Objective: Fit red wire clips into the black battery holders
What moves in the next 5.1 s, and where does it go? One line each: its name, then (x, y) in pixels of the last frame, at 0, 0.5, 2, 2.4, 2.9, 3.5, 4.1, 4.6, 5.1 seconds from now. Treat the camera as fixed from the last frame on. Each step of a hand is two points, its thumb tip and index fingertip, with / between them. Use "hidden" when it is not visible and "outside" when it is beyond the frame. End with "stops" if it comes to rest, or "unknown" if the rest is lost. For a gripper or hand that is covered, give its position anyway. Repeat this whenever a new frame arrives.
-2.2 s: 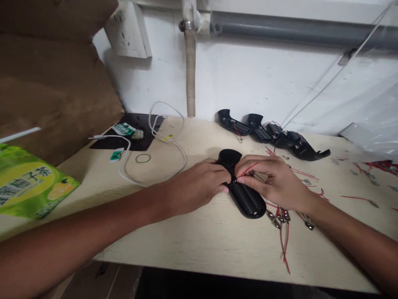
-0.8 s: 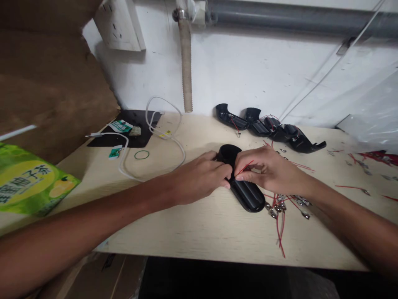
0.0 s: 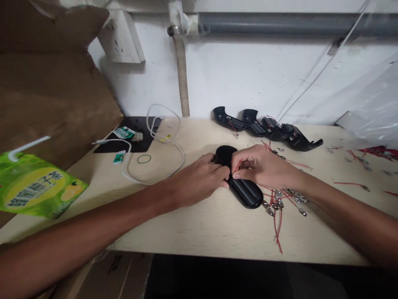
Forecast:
black battery holder: (240, 181) (235, 171) (240, 171) (255, 146) hidden hidden hidden hidden hidden
black battery holder: (227, 120) (227, 120) (227, 120) (227, 120) (227, 120) (227, 120) (211, 134) (216, 176) (222, 185)
red wire clip: (236, 168) (234, 157) (245, 153) (271, 136) hidden hidden hidden hidden hidden
left hand: (230, 183)/(222, 181) (225, 174)/(222, 172) (228, 174)/(228, 173) (216, 160)/(228, 158) (201, 150)/(203, 157) (214, 169)/(214, 177) (210, 147)/(208, 122) (208, 158)/(214, 150) (218, 161)/(223, 154)
right hand: (234, 173)/(236, 177) (240, 164)/(249, 169) (229, 170)/(230, 164) (246, 148)/(249, 139) unknown

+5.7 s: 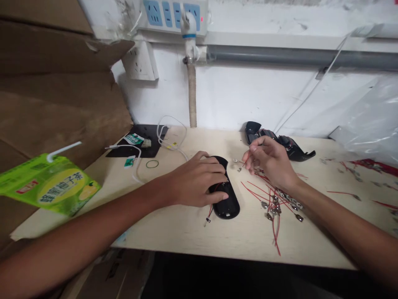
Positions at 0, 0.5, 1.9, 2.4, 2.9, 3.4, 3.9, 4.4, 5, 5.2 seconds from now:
black battery holder: (222, 189) (229, 192) (231, 195) (234, 197) (233, 196) (233, 196) (235, 196) stops
red wire clip: (244, 161) (238, 167) (233, 177) (228, 185) (238, 176) (237, 176) (236, 182) (233, 185) (230, 184) (230, 184)
left hand: (227, 195)/(224, 187) (219, 185)/(225, 184) (225, 183)/(222, 187) (227, 186)/(220, 190) (220, 191)/(224, 182) (210, 189)/(217, 198) (219, 194)/(219, 199) (222, 196)/(218, 199) stops
right hand: (248, 147)/(253, 150) (242, 163)/(248, 163) (232, 181)/(233, 178) (228, 188)/(226, 189) (229, 184)/(231, 185) (230, 183)/(232, 187) (230, 189)/(229, 191) (230, 189)/(228, 190) (228, 188)/(231, 192) (227, 189)/(230, 194)

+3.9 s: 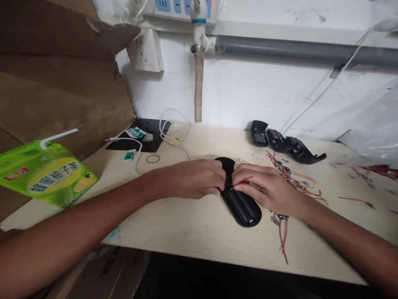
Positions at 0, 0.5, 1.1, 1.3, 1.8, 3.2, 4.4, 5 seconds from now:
black battery holder: (239, 196) (240, 196) (241, 196) (241, 197) (241, 194) (255, 177) hidden hidden
black battery holder: (259, 133) (259, 133) (259, 133) (259, 133) (259, 133) (259, 133) (259, 133) (238, 136)
red wire clip: (241, 181) (238, 183) (234, 182) (235, 182) (230, 177) (244, 159) hidden hidden
left hand: (223, 193)/(222, 198) (225, 195)/(221, 198) (227, 195)/(221, 198) (228, 196)/(222, 199) (230, 194)/(223, 197) (230, 174)/(239, 178) (218, 159)/(223, 166) (211, 158)/(221, 156)
right hand: (235, 187)/(234, 190) (234, 188)/(232, 189) (232, 187)/(235, 191) (232, 188)/(235, 194) (231, 185)/(235, 188) (240, 178)/(238, 158) (239, 295)/(224, 273) (241, 154)/(236, 157)

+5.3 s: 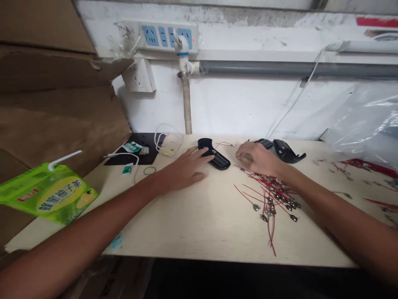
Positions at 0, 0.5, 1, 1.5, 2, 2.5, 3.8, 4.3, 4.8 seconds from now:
black battery holder: (214, 155) (214, 161) (218, 180) (220, 184) (218, 186) (217, 187) (219, 189) stops
red wire clip: hidden (243, 147) (228, 169) (225, 176) (229, 176) (225, 173) (226, 175) (228, 170) (224, 170)
left hand: (205, 175)/(213, 157) (207, 175)/(210, 168) (212, 178)/(209, 183) (209, 178)/(212, 187) (213, 179)/(215, 185) (215, 178)/(213, 185) (216, 182)/(212, 189) (209, 180)/(214, 187) (205, 184)/(216, 189)
right hand: (240, 159)/(236, 162) (247, 152)/(245, 154) (231, 164)/(231, 169) (226, 175)/(223, 180) (222, 178)/(222, 181) (222, 176)/(220, 176) (220, 184)/(220, 183) (219, 178)/(221, 177) (220, 179)/(225, 181)

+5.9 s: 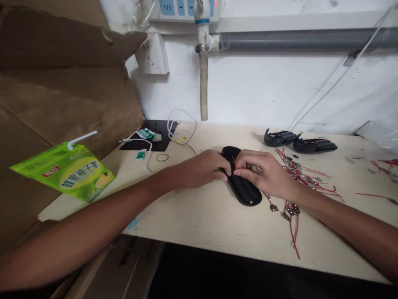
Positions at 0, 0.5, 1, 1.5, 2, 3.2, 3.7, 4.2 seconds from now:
black battery holder: (241, 179) (243, 178) (242, 175) (244, 165) (242, 168) (245, 162) hidden hidden
red wire clip: (234, 164) (233, 168) (233, 166) (230, 151) hidden (235, 150) hidden hidden
left hand: (230, 176)/(230, 181) (230, 177)/(229, 184) (229, 176)/(231, 179) (235, 167)/(232, 171) (234, 170)/(230, 175) (232, 163)/(237, 165) (221, 151)/(224, 156) (218, 156)/(221, 161)
right hand: (234, 170)/(240, 175) (235, 173)/(241, 177) (233, 171)/(236, 169) (235, 162)/(240, 143) (233, 164)/(238, 151) (238, 163)/(237, 147) outside outside/(212, 291)

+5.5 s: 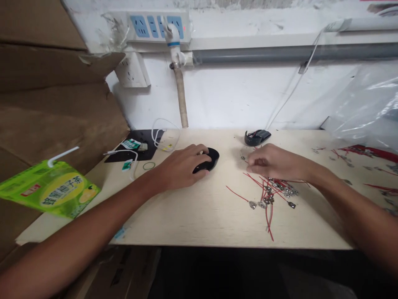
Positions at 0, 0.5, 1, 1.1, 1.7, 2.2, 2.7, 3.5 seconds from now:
black battery holder: (206, 160) (210, 180) (227, 185) (230, 185) stops
red wire clip: (250, 161) (253, 164) (232, 166) (232, 167) stops
left hand: (207, 170)/(211, 163) (213, 166)/(213, 169) (213, 187)/(221, 188) (214, 189)/(222, 190) (217, 191)/(223, 192) stops
right hand: (249, 170)/(259, 173) (255, 178)/(265, 181) (231, 174)/(236, 172) (228, 174)/(233, 173) (225, 177)/(231, 174) (225, 179)/(229, 172) (224, 180)/(229, 174) (223, 182)/(228, 177)

